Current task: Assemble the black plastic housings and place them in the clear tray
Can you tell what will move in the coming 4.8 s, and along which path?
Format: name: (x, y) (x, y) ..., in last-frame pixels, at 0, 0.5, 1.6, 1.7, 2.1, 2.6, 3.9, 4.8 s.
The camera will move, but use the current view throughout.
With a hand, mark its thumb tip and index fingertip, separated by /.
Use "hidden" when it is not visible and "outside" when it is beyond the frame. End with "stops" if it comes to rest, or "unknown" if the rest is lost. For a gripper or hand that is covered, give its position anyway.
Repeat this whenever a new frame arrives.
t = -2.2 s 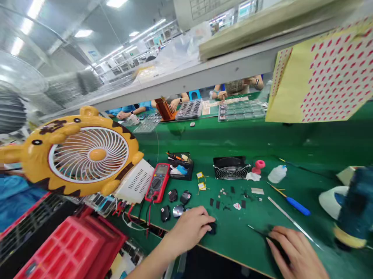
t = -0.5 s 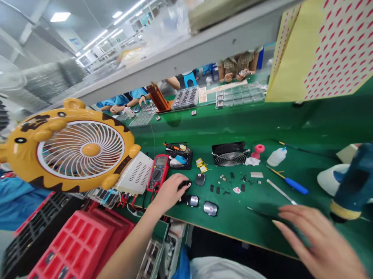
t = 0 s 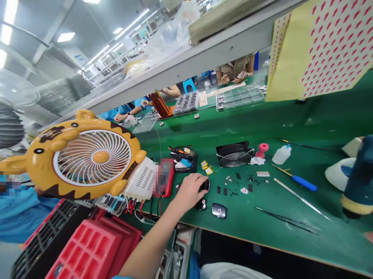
black plastic housing with white sticker: hidden hidden (176, 205) (177, 203) hidden hidden (181, 198) (181, 198)
black tweezers: (288, 221) (288, 221) (288, 221) (288, 221) (288, 221) (288, 221) (280, 220) (272, 218)
left hand: (203, 191)/(208, 181) (192, 191)/(199, 185) (176, 205)/(178, 194) (176, 208)/(179, 198) (185, 205)/(193, 196) (204, 201)/(207, 194) (221, 219)/(225, 212) (222, 222)/(222, 216)

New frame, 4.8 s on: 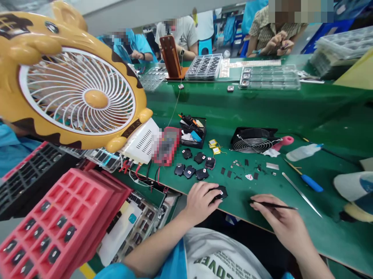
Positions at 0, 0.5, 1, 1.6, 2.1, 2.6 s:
black tweezers: (274, 205) (257, 205) stops
left hand: (219, 198)/(221, 193) (221, 198)/(220, 190) (214, 195)/(214, 191) (215, 195)/(215, 189) (215, 194)/(215, 188) (211, 193)/(215, 187)
right hand: (256, 203)/(252, 203) (254, 207)/(266, 218) (217, 193)/(219, 187) (218, 191)/(215, 192) stops

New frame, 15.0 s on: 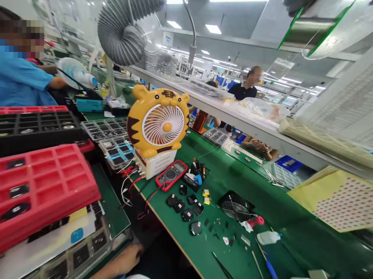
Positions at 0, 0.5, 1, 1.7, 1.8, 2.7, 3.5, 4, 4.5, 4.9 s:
black tweezers: hidden hidden (223, 278) (223, 267) (223, 267) (223, 272) (223, 268) (226, 271) (226, 276) (227, 275)
left hand: (151, 247)/(147, 250) (163, 210)/(171, 206) (177, 197)/(181, 198) (186, 192)/(194, 191) (188, 195)/(198, 195) (208, 200)/(211, 198) (199, 207)/(207, 205) (189, 196)/(197, 192) (180, 189)/(189, 186) (180, 189)/(191, 186)

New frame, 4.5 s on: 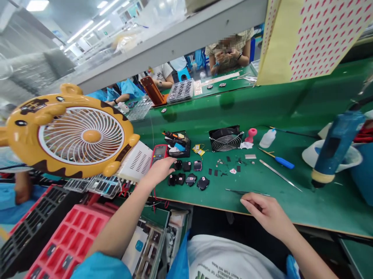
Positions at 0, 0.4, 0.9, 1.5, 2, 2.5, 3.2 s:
black tweezers: (248, 194) (248, 193) (251, 196) (251, 195) (251, 194) (262, 196) (262, 196)
left hand: (171, 170)/(177, 161) (169, 171)/(177, 160) (178, 186)/(184, 176) (171, 186)/(176, 175) (173, 183)/(174, 177) (174, 182)/(175, 179) (171, 185)/(172, 182)
right hand: (240, 197)/(242, 206) (241, 199)/(242, 207) (238, 201)/(242, 207) (238, 200)/(242, 207) (239, 199)/(242, 206) (209, 192)/(216, 198) (201, 187)/(202, 188)

